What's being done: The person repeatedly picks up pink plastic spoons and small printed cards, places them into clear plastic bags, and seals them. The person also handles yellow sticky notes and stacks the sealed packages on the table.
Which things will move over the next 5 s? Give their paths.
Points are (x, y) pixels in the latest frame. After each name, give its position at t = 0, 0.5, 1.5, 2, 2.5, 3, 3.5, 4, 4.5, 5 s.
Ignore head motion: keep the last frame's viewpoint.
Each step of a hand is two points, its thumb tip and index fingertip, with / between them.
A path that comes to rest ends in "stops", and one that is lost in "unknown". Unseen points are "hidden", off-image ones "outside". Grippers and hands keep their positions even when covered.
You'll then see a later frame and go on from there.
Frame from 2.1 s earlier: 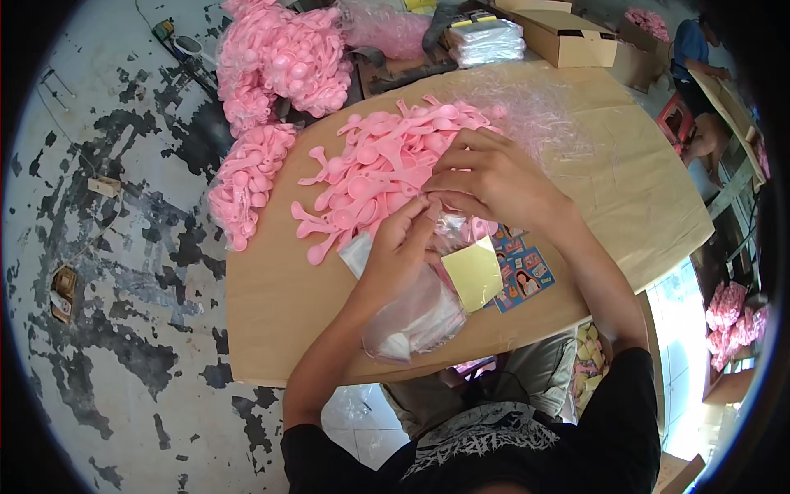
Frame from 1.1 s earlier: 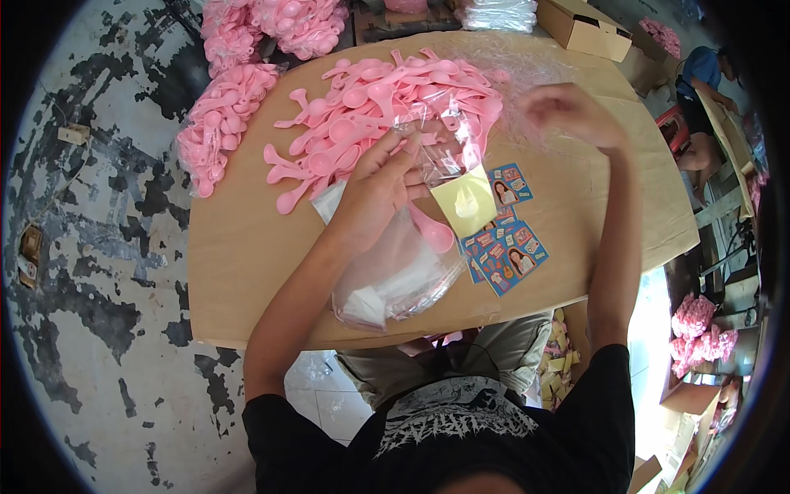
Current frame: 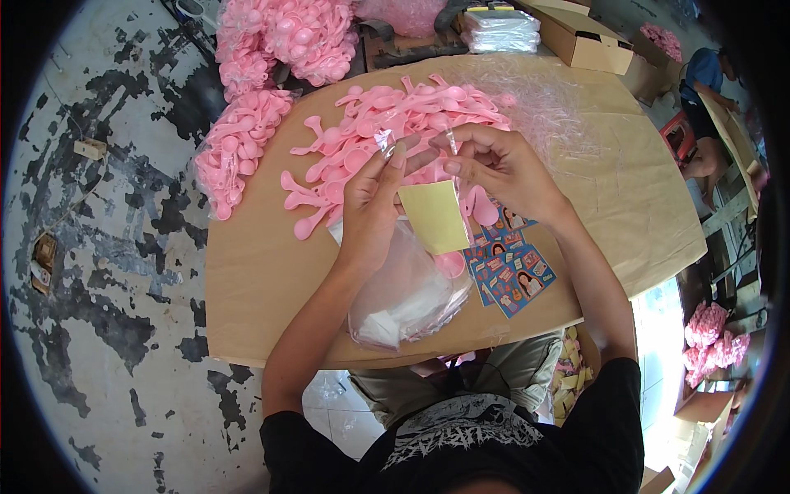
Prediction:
clear bag packed with yellow-backed card and spoon: (432, 201) (438, 217) (450, 200) (607, 350) hidden hidden hidden hidden hidden hidden
clear plastic bag: hidden hidden hidden (415, 292) (427, 286) (467, 276) (423, 278) (402, 182) (347, 163) (350, 170)
blue printed card with yellow back: (512, 220) (512, 220) (512, 220) (512, 220) (512, 220) (512, 220) (517, 218) (540, 184) (433, 150) (450, 151)
left hand: (399, 152)/(417, 136) (410, 163)/(427, 150) (439, 190)/(424, 156) (344, 288)/(336, 245) (417, 312)/(374, 267) (429, 322)/(423, 280) (407, 271)/(426, 236) (411, 149)/(424, 138) (386, 146)/(399, 134) (388, 152)/(401, 139)
right hand: (449, 166)/(435, 148) (461, 163)/(442, 158) (480, 167)/(458, 140) (619, 275)/(612, 258) (432, 265)/(454, 259) (493, 202)/(484, 199) (512, 230)/(505, 205) (546, 174)/(542, 165) (456, 156)/(449, 150) (471, 157)/(462, 146)

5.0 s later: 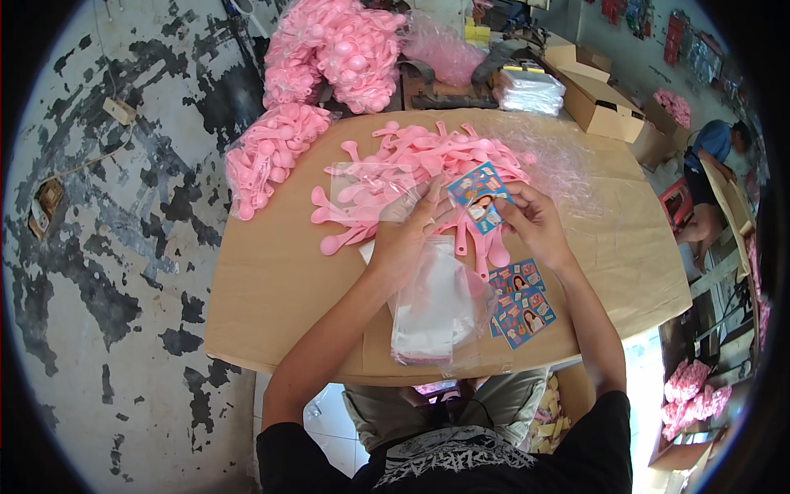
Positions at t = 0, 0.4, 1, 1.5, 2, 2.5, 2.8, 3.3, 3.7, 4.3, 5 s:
clear plastic bag: (395, 198) (411, 196) (442, 230) (433, 215) (412, 203) (441, 216) (527, 187) (479, 256) (465, 251) (453, 236) (462, 263)
blue printed card with yellow back: (483, 198) (462, 216) (441, 229) (406, 209) (389, 202) (415, 210) (498, 183) (477, 268) (465, 272) (453, 259) (452, 287)
pink plastic spoon: (497, 245) (497, 245) hidden hidden (511, 203) (482, 229) (554, 189) (474, 236) (463, 226) (454, 221) (471, 243)
left hand: (433, 188)/(440, 180) (451, 204)/(459, 200) (461, 224)/(465, 191) (439, 206)/(430, 184) (428, 196)/(421, 175) (443, 209)/(447, 193) (455, 223)/(476, 202) (485, 255)/(482, 212) (482, 241)/(489, 226) (421, 196)/(429, 175) (437, 222)/(442, 182)
right hand: (499, 205)/(491, 195) (484, 223)/(474, 216) (468, 230)/(469, 236) (479, 249)/(490, 229) (516, 214)/(514, 205) (511, 231)/(485, 224) (584, 184)/(575, 189) (476, 180)/(492, 194) (529, 136)/(523, 137) (461, 179)/(459, 158) (470, 184)/(474, 172)

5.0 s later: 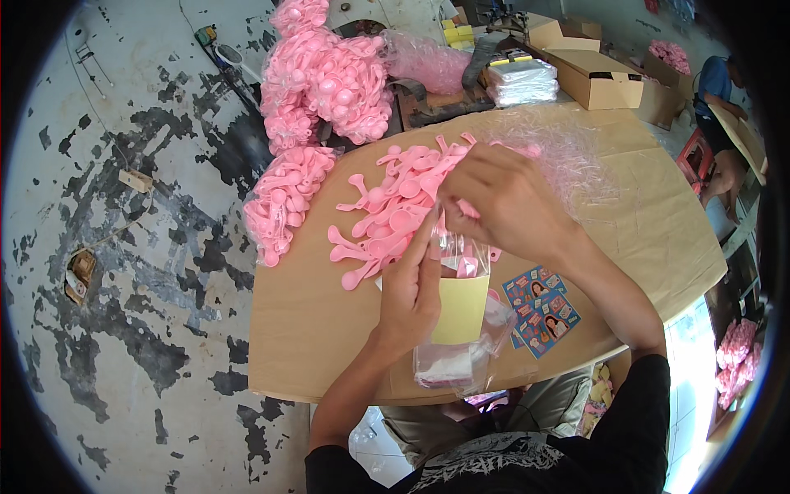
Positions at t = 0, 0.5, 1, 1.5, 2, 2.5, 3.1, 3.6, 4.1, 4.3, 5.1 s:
clear plastic bag: (459, 287) (443, 268) (454, 273) (454, 275) (452, 266) (449, 276) (471, 271) (473, 272) (478, 276) (475, 264) (639, 397)
blue printed card with yellow back: (458, 309) (444, 287) (454, 295) (454, 297) (452, 284) (450, 291) (472, 281) (475, 279) (479, 284) (477, 272) (639, 401)
pink plastic spoon: (467, 264) (443, 243) (458, 254) (459, 255) hidden hidden (466, 234) (467, 237) (475, 247) (471, 235) hidden
left hand: (430, 249)/(430, 208) (406, 220)/(412, 191) (424, 231)/(429, 198) (429, 234)/(431, 199) (413, 219)/(417, 186) (418, 229)/(401, 190) (436, 232)/(451, 216) (439, 240)/(448, 229) (445, 257)/(453, 254) (463, 261)/(448, 250) (446, 234)/(445, 223)
right hand: (454, 206)/(454, 194) (537, 139)/(525, 124) (489, 206)/(474, 196) (490, 213)/(471, 202) (606, 174)/(593, 167) (497, 228)/(481, 208) (474, 234)/(463, 222) (494, 229)/(475, 222) (509, 231)/(499, 245) (520, 214)/(503, 215) (632, 301)/(631, 302)

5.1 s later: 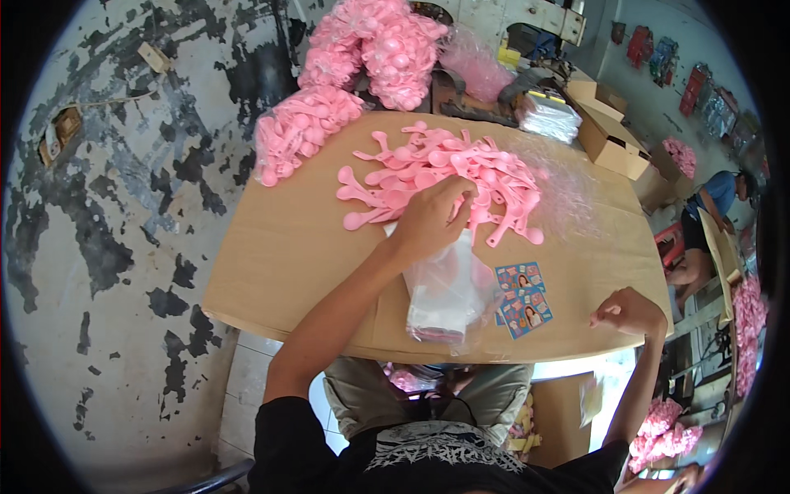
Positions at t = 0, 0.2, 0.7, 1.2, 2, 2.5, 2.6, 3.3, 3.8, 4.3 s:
pink plastic spoon: hidden hidden hidden (560, 156) (563, 162) (575, 181) (572, 193) (572, 193) (572, 193) (564, 198)
left hand: (470, 202)/(473, 192) (462, 202)/(467, 193) (462, 218)/(467, 212) (457, 212)/(463, 208) (455, 214)/(463, 210) (455, 216)/(463, 211) (457, 216)/(464, 211) (457, 216)/(465, 211) (462, 215)/(468, 210) (455, 218)/(462, 212)
right hand: (598, 314)/(596, 317) (596, 256)/(593, 254) (537, 179)/(535, 171) (558, 144)/(554, 152) (576, 130)/(565, 143) (559, 143)/(544, 154) (557, 148)/(543, 156) (582, 190)/(577, 174) (604, 175)/(605, 161) (577, 206)/(575, 195)

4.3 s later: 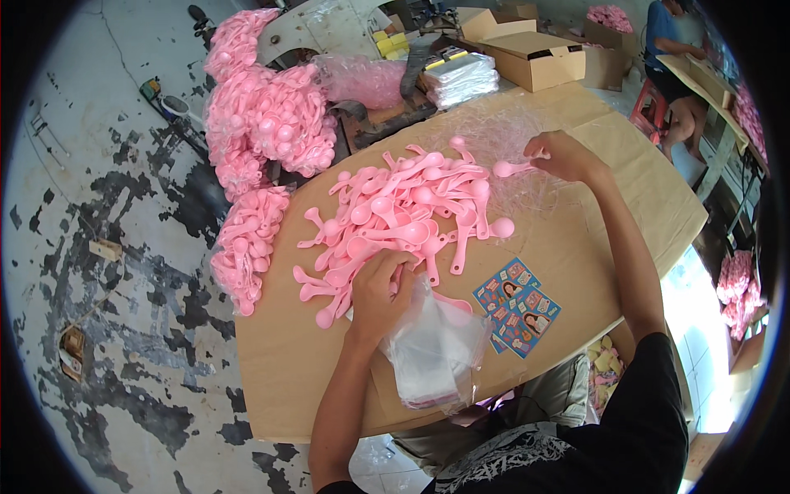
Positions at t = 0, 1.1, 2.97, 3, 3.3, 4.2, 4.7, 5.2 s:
pink plastic spoon: (516, 167) (521, 131) (485, 310) stops
clear plastic bag: hidden hidden (439, 333) (439, 333) (435, 331) (432, 155) (505, 104) (569, 80)
left hand: (409, 268)/(411, 260) (408, 270)/(414, 262) (412, 266)/(414, 260) (412, 266)/(414, 260) (414, 268)/(417, 263) (468, 312)/(463, 293) (562, 231)/(562, 230) (493, 147)/(488, 130)
right hand: (539, 161)/(530, 149) (554, 136)/(546, 144) (527, 144)/(514, 152) (521, 150)/(508, 157) (463, 314)/(463, 300) (483, 167)/(462, 185) (525, 116)/(506, 133) (581, 90)/(563, 96)

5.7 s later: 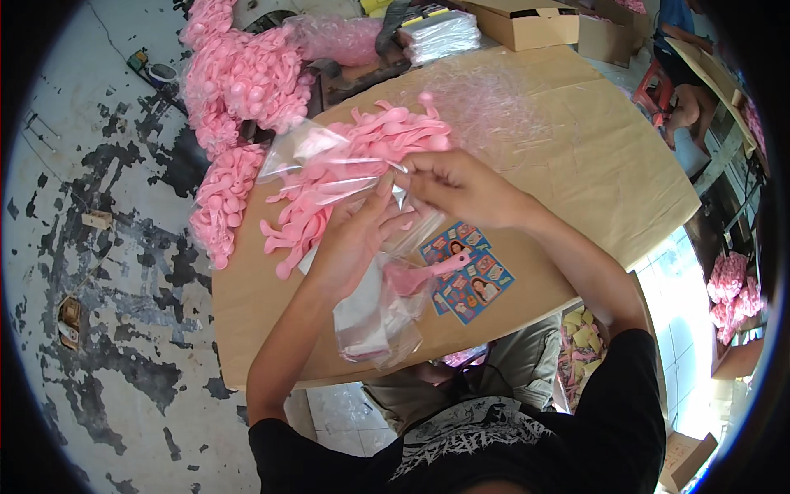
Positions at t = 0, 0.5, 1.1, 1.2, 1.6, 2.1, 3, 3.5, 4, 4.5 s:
clear plastic bag: (348, 175) (337, 210) (324, 216) (324, 214) (311, 211) (331, 213) (363, 225) (343, 220) (321, 233) (311, 219)
blue printed card with yellow back: (453, 243) (455, 245) (458, 244) (461, 235) (386, 195) (380, 215) (381, 223) (352, 215) (295, 233) (289, 224)
left hand: (379, 180)/(406, 171) (332, 201)/(352, 189) (319, 194)/(338, 183) (315, 193)/(336, 182) (302, 195)/(327, 185) (327, 204)/(334, 182) (381, 225)/(385, 205) (325, 219)/(333, 177) (344, 229)/(328, 204) (327, 213)/(317, 186)
right hand: (411, 174)/(411, 181) (469, 257)/(454, 233) (484, 243)/(468, 223) (480, 231)/(468, 213) (408, 196)/(400, 188) (400, 219)/(395, 213) (397, 230)/(382, 220) (373, 220)/(374, 220) (400, 252)/(400, 245) (447, 264)/(436, 247)

